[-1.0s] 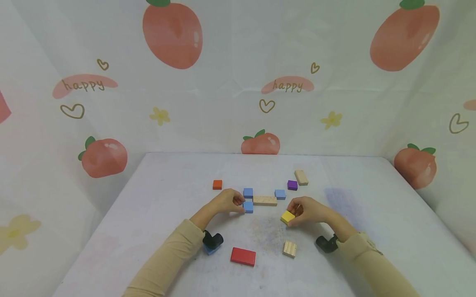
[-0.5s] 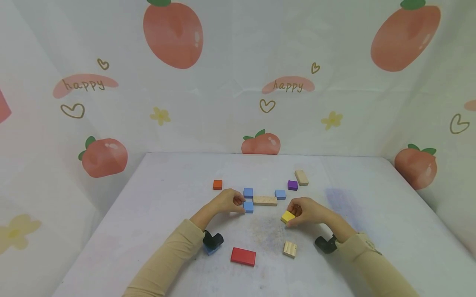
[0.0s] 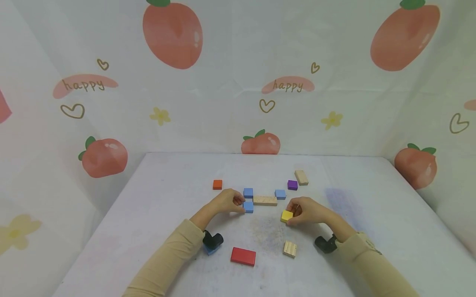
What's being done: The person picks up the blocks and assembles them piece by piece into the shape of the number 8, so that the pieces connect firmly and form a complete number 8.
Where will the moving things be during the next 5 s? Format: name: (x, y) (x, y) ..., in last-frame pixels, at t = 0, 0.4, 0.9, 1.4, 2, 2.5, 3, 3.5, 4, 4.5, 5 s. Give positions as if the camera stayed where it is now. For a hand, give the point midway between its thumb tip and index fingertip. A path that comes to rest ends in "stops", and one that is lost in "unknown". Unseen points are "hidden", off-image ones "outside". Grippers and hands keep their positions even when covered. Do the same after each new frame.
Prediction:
right hand: (288, 220) (287, 217) (286, 215) (285, 214) (283, 213) (283, 212) (282, 212) (282, 212) (283, 211) (285, 210) (288, 214)

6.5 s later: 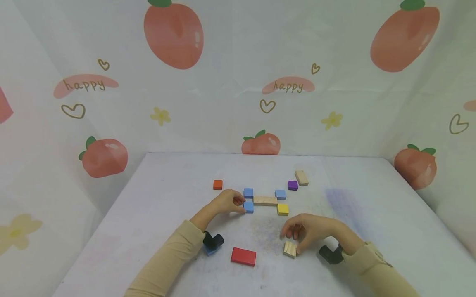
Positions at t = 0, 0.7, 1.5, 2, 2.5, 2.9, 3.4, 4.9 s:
striped wooden square block: (290, 249) (289, 248) (283, 230) (284, 222) stops
left hand: (243, 209) (243, 209) (243, 209) (243, 209) (243, 209) (243, 209) (243, 209) (225, 222)
right hand: (287, 246) (288, 250) (286, 233) (287, 226) stops

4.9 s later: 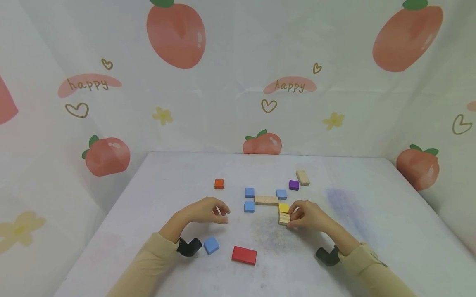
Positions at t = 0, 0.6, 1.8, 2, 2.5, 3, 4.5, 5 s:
blue square block: (211, 245) (211, 245) (213, 243) (215, 240) (217, 238) (227, 220) (250, 218) (251, 218)
left hand: (226, 221) (209, 246) (208, 244) (210, 242) (212, 240) (223, 222) (246, 222) (247, 222)

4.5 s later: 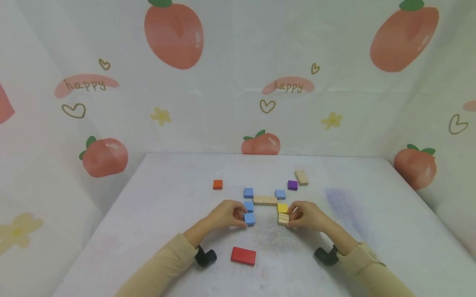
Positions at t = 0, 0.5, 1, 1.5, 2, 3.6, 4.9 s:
left hand: (245, 222) (245, 222) (245, 222) (245, 222) (244, 221) (243, 221) (233, 256)

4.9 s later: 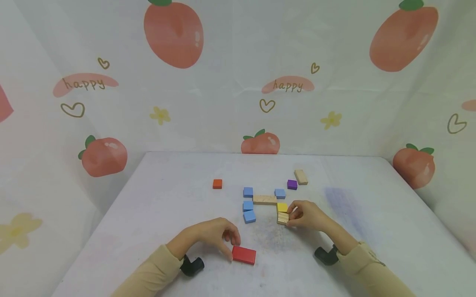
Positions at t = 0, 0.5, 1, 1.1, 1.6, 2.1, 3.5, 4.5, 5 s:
red rectangular block: (244, 255) (244, 254) (246, 252) (247, 250) (254, 238) (261, 227) (267, 223) stops
left hand: (233, 255) (233, 254) (235, 251) (236, 249) (243, 237) (251, 229) (258, 225) stops

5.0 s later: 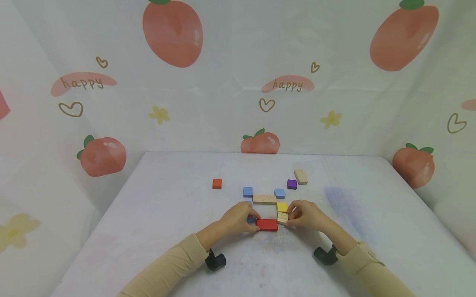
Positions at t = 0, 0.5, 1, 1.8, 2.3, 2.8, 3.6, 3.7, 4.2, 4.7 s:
left hand: (257, 227) (257, 227) (251, 221) (244, 219) (244, 220) (245, 220) (244, 220) (244, 220) (252, 221) (258, 227)
right hand: (286, 222) (286, 222) (286, 222) (279, 224) (273, 227) (273, 228) (273, 228) (274, 226) (285, 222) (285, 222)

